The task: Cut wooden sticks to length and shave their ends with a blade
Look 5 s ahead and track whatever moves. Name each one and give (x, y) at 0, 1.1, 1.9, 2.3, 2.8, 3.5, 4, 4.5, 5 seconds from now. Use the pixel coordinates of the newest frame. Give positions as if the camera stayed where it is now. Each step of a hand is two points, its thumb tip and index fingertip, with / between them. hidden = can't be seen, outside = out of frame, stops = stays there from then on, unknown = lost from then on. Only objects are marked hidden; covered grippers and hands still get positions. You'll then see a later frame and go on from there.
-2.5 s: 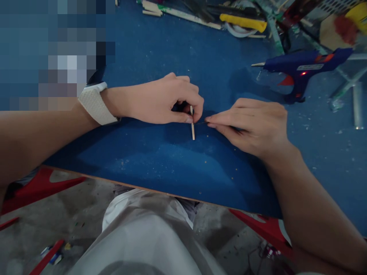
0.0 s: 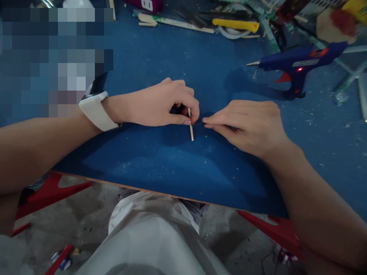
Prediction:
thin dark metal blade: (203, 124) (203, 125) (203, 125) (203, 124) (206, 122) (209, 122) (200, 136) stops
left hand: (193, 122)/(189, 126) (197, 121)/(188, 128) (196, 121)/(188, 126) (193, 120)/(188, 127) (192, 121)/(189, 128) (191, 121)/(188, 127) (190, 116)/(193, 118) (126, 80)/(88, 32) (132, 88)/(93, 29)
right hand: (206, 122)/(198, 126) (209, 122)/(201, 127) (208, 123)/(201, 129) (207, 122)/(201, 127) (208, 124)/(202, 121) (210, 121)/(203, 125) (201, 134)/(186, 133) stops

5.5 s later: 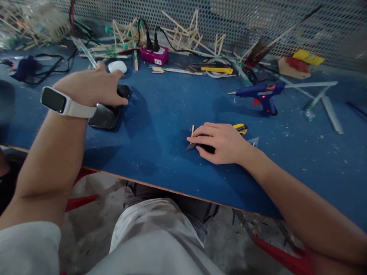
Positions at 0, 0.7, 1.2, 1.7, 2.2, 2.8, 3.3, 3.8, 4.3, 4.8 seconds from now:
thin dark metal blade: (196, 145) (197, 148) (199, 145) (198, 138) stops
right hand: (195, 144)/(186, 142) (196, 145)/(187, 146) (200, 144)/(190, 140) (203, 137)/(195, 141) (203, 137)/(196, 142) (201, 138)/(195, 143) stops

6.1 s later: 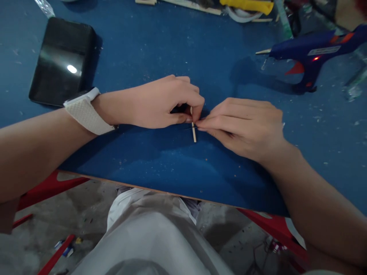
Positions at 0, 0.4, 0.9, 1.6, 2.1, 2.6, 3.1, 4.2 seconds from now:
thin dark metal blade: (197, 126) (200, 126) (208, 123) (200, 126) (207, 123) (208, 123) (208, 124) (200, 126)
right hand: (204, 123)/(196, 130) (206, 124)/(199, 128) (208, 123)/(203, 127) (202, 124)/(198, 127) (212, 118)/(204, 123) (214, 118)/(206, 128) (213, 118)/(203, 128) (207, 121)/(196, 129)

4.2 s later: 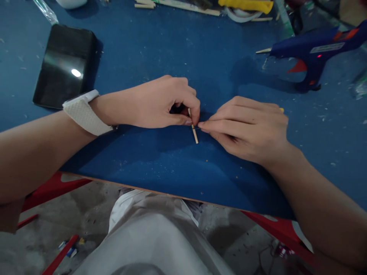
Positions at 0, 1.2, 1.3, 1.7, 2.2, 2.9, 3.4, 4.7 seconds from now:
thin dark metal blade: (200, 127) (200, 126) (196, 127) (198, 126) (194, 128) (205, 128) (212, 121) (205, 123)
left hand: (200, 124)/(193, 129) (196, 122)/(191, 129) (193, 121)/(191, 128) (192, 120)/(191, 128) (190, 119)/(191, 128) (193, 122)/(190, 130) (197, 124)/(193, 130) (192, 124)/(189, 132)
right hand: (207, 122)/(195, 130) (202, 121)/(198, 128) (199, 124)/(194, 129) (201, 122)/(196, 131) (200, 122)/(199, 130) (202, 126)/(196, 126) (214, 121)/(204, 119) (207, 121)/(202, 121)

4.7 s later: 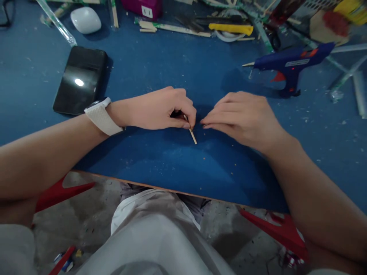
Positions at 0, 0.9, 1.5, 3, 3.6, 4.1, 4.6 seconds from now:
short wooden stick: (190, 130) (186, 126) (186, 122) (188, 124) stops
thin dark metal blade: (202, 125) (210, 123) (196, 135) (201, 122) (203, 120) (217, 113) (200, 124)
left hand: (191, 126)/(188, 134) (185, 115)/(187, 126) (184, 116)/(182, 124) (188, 118)/(185, 124) (190, 118)/(186, 125) stops
right hand: (204, 123)/(199, 124) (208, 120)/(207, 116) (195, 134)/(191, 128) (200, 120)/(195, 119) (202, 121)/(197, 119) (215, 114)/(211, 114) (200, 122)/(196, 121)

